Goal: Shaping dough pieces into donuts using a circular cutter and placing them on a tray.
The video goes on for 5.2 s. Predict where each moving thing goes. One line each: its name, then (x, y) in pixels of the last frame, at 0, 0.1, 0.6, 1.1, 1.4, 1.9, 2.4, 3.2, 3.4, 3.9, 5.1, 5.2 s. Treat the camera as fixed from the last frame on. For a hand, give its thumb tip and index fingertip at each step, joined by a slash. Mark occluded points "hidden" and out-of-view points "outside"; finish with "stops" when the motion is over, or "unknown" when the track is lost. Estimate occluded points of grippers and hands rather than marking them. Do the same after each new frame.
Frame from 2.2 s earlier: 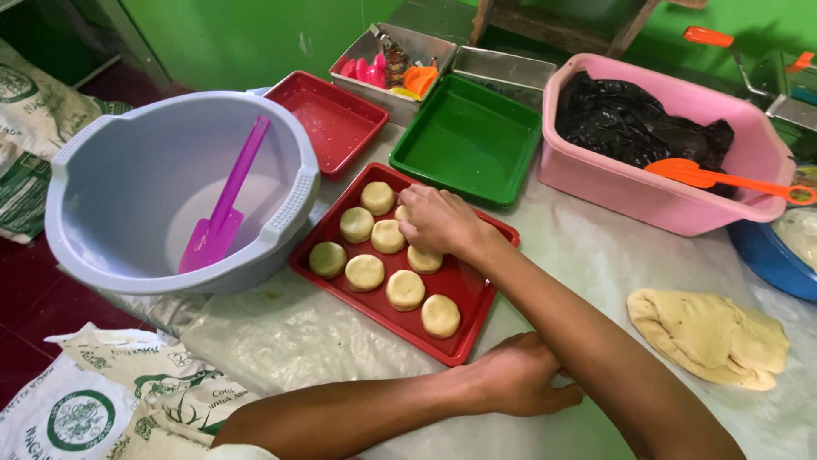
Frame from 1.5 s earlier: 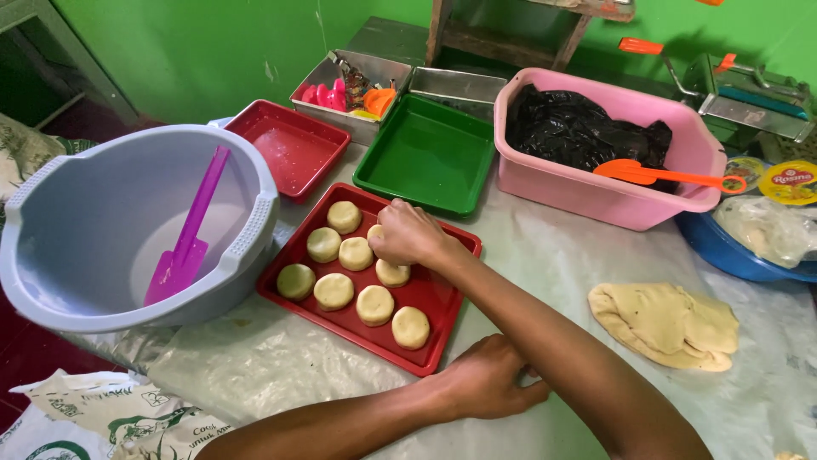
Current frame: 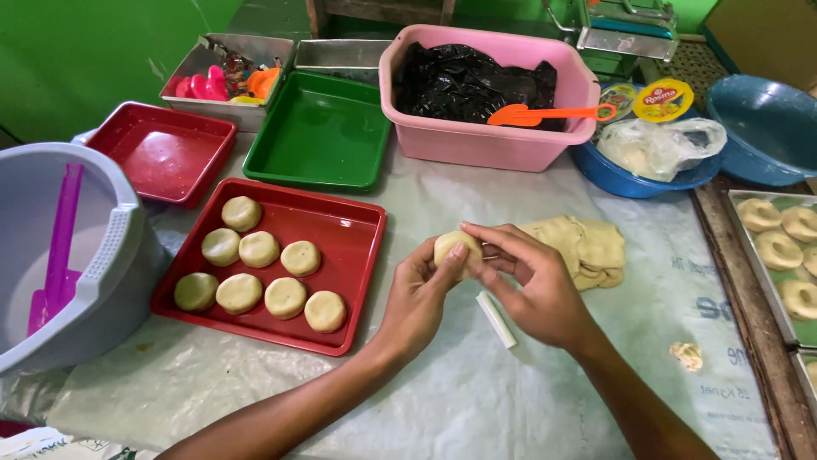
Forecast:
round dough piece: (457, 252) (458, 252) (474, 277) (476, 295) (474, 294) (479, 285) (460, 271) (471, 294) (472, 295) hidden (473, 297) (472, 295)
white tube cutter: (497, 319) (497, 319) (497, 319) hidden hidden hidden (500, 322) (521, 256) (503, 272) (532, 253) (492, 284) (492, 283)
left hand: (461, 246)/(473, 236) (460, 243)/(472, 236) (497, 301)/(481, 265) (491, 305)/(485, 304) (486, 278)/(483, 296) (494, 304)/(488, 278) (475, 298)/(468, 245) (483, 312)/(474, 269) (477, 310)/(471, 279) (504, 354)/(492, 280) (482, 321)/(460, 268) (486, 321)/(470, 271)
right hand: (468, 269)/(459, 227) (466, 283)/(467, 228) (478, 295)/(468, 256) (456, 311)/(455, 278) (449, 316)/(452, 278) (463, 301)/(460, 266) (486, 315)/(477, 280) (515, 248)/(520, 224) (499, 265)/(496, 243) (531, 246)/(534, 226) (488, 282)/(480, 267) (486, 283)/(479, 270)

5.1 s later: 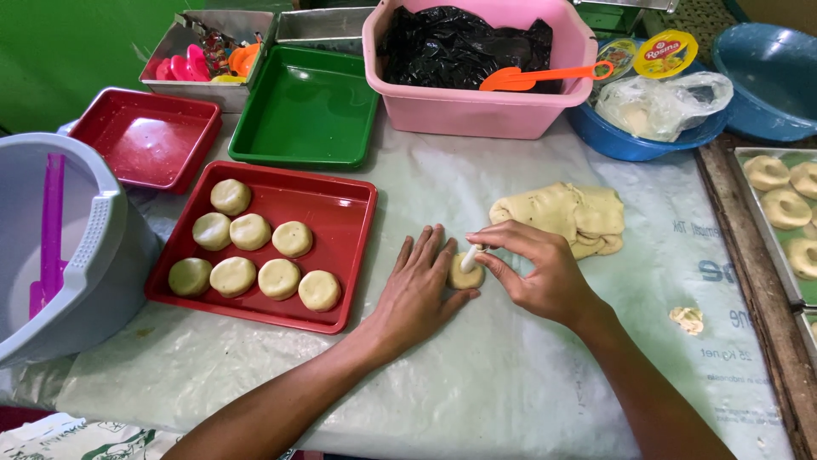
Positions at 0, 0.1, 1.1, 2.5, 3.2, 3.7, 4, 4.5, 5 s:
left hand: (475, 295)/(452, 243) (479, 295)/(462, 245) (469, 269)/(466, 257) (470, 277)/(468, 256) (467, 302)/(467, 233) (467, 303)/(467, 235) stops
right hand: (476, 254)/(468, 240) (475, 256)/(467, 242) (477, 258)/(468, 250) (474, 260)/(467, 257) (468, 263)/(472, 259) (463, 260)/(474, 251) (468, 258)/(467, 254) (461, 260)/(475, 253) (467, 259)/(464, 253)

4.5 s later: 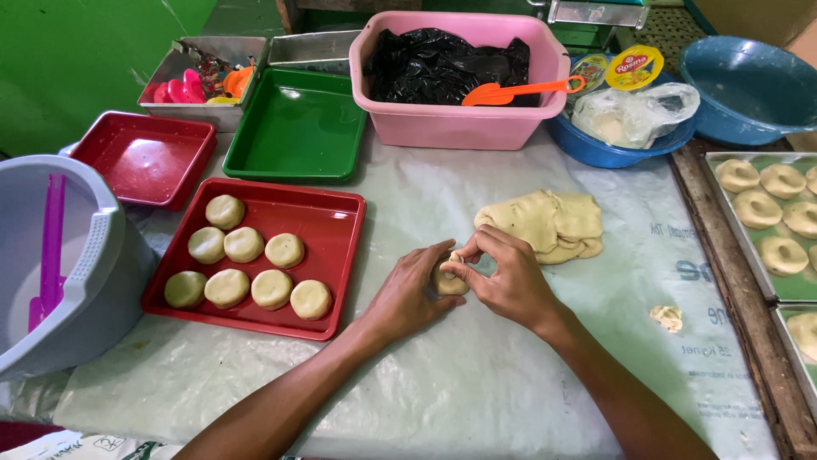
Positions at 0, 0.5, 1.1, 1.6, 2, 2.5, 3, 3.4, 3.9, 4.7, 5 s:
round dough piece: (451, 277) (451, 278) (452, 278) (452, 277) (452, 277) (453, 277) (452, 274) (453, 280) (457, 271) (457, 241) (513, 225)
white tube cutter: (453, 263) (453, 265) (454, 263) (500, 271) (492, 289) (504, 303) stops
left hand: (455, 310)/(453, 244) (456, 309)/(454, 246) (458, 308)/(454, 250) (455, 305)/(448, 279) (451, 305)/(448, 280) (453, 302)/(446, 276) (455, 281)/(438, 269) (445, 279)/(439, 268) (449, 285)/(448, 267) (447, 254)/(437, 239) (498, 240)/(492, 226)
right hand: (445, 264)/(459, 257) (451, 263)/(448, 257) (457, 255)/(451, 247) (498, 239)/(495, 246) (488, 258)/(494, 269) (468, 264)/(465, 257) (458, 275)/(454, 264) (455, 281)/(455, 266) (463, 266)/(454, 251) (473, 238)/(468, 220) (532, 215)/(527, 197)

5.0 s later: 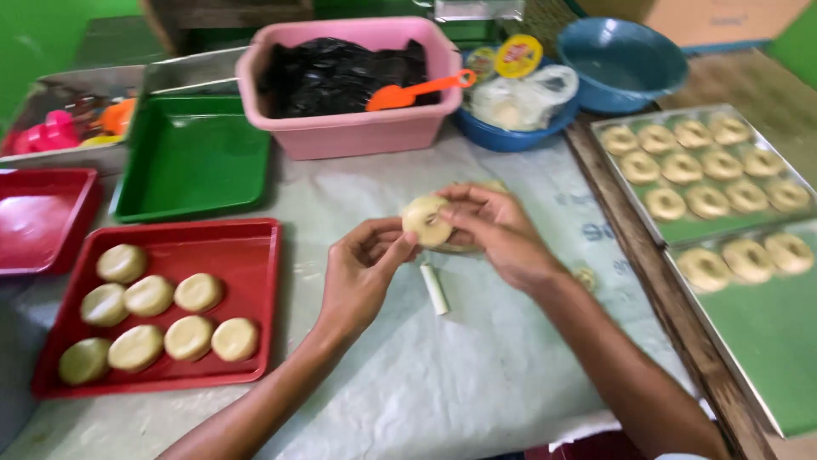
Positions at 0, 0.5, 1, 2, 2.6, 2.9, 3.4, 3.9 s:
round dough piece: (429, 221) (732, 213) outside outside outside outside outside hidden
left hand: (415, 239)/(409, 225) (681, 223)/(688, 253) (772, 416)/(781, 394) (771, 413)/(772, 405) (771, 406)/(765, 399) (746, 388)/(752, 378) (600, 419)/(606, 398) (396, 347)/(402, 329)
right hand: (443, 209)/(437, 191) (767, 210)/(755, 194) outside outside outside outside (630, 217)/(632, 209) (388, 278)/(379, 265)

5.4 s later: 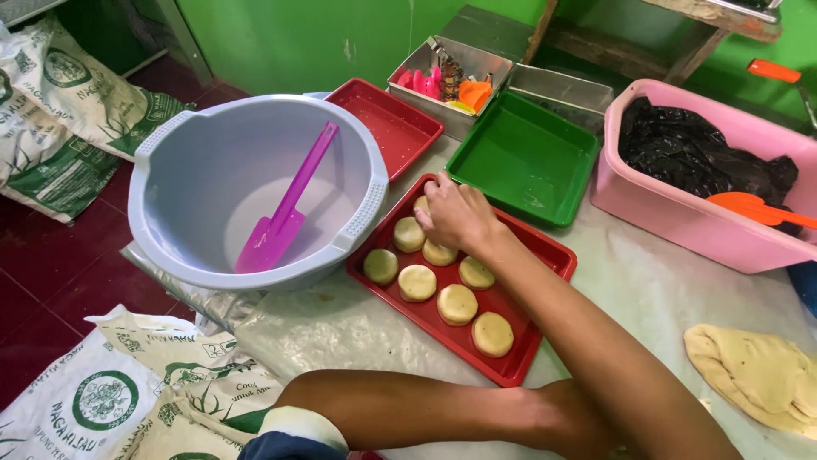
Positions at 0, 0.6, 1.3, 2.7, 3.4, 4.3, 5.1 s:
round dough piece: (426, 208) (429, 209) (434, 212) (712, 367) (687, 400) (689, 404) (680, 397)
left hand: (615, 447)/(629, 434) (627, 450)/(627, 438) (646, 452)/(630, 441) (716, 366)/(699, 349) (716, 421)/(666, 341) (720, 438)/(682, 328) (706, 422)/(666, 329)
right hand: (422, 207)/(439, 198) (424, 214)/(436, 204) (434, 215)/(445, 203) (696, 393)/(749, 325) (658, 396)/(676, 371) (657, 416)/(677, 362) (650, 393)/(673, 373)

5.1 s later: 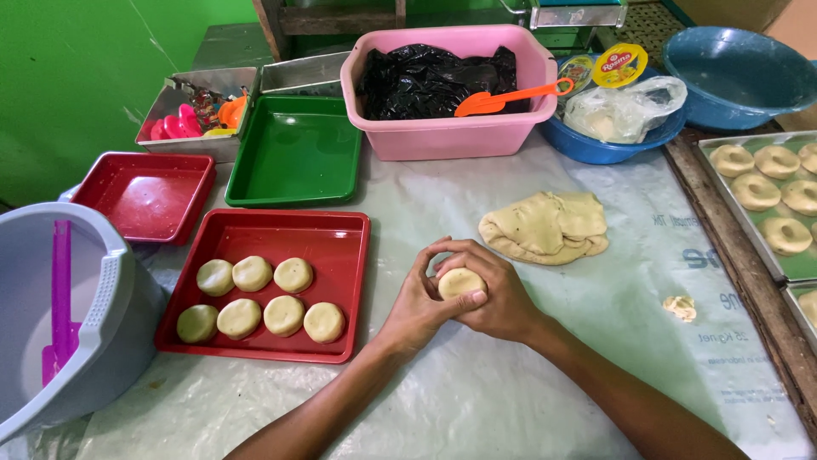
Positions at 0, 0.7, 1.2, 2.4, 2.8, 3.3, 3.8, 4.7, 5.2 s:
white tube cutter: hidden hidden hidden hidden (512, 298) (507, 267) (475, 268) (470, 274) (476, 276)
left hand: (478, 298)/(447, 240) (472, 294)/(446, 236) (479, 300)/(450, 241) (474, 293)/(449, 239) (467, 311)/(460, 257) (480, 313)/(476, 270) (483, 309)/(469, 265) (480, 307)/(470, 266) (478, 286)/(472, 273)
right hand: (436, 300)/(436, 278) (443, 306)/(437, 269) (444, 303)/(447, 270) (440, 316)/(433, 265) (503, 286)/(518, 284) (500, 260)/(503, 241) (477, 272)/(473, 248) (476, 273)/(467, 266) (480, 273)/(473, 274)

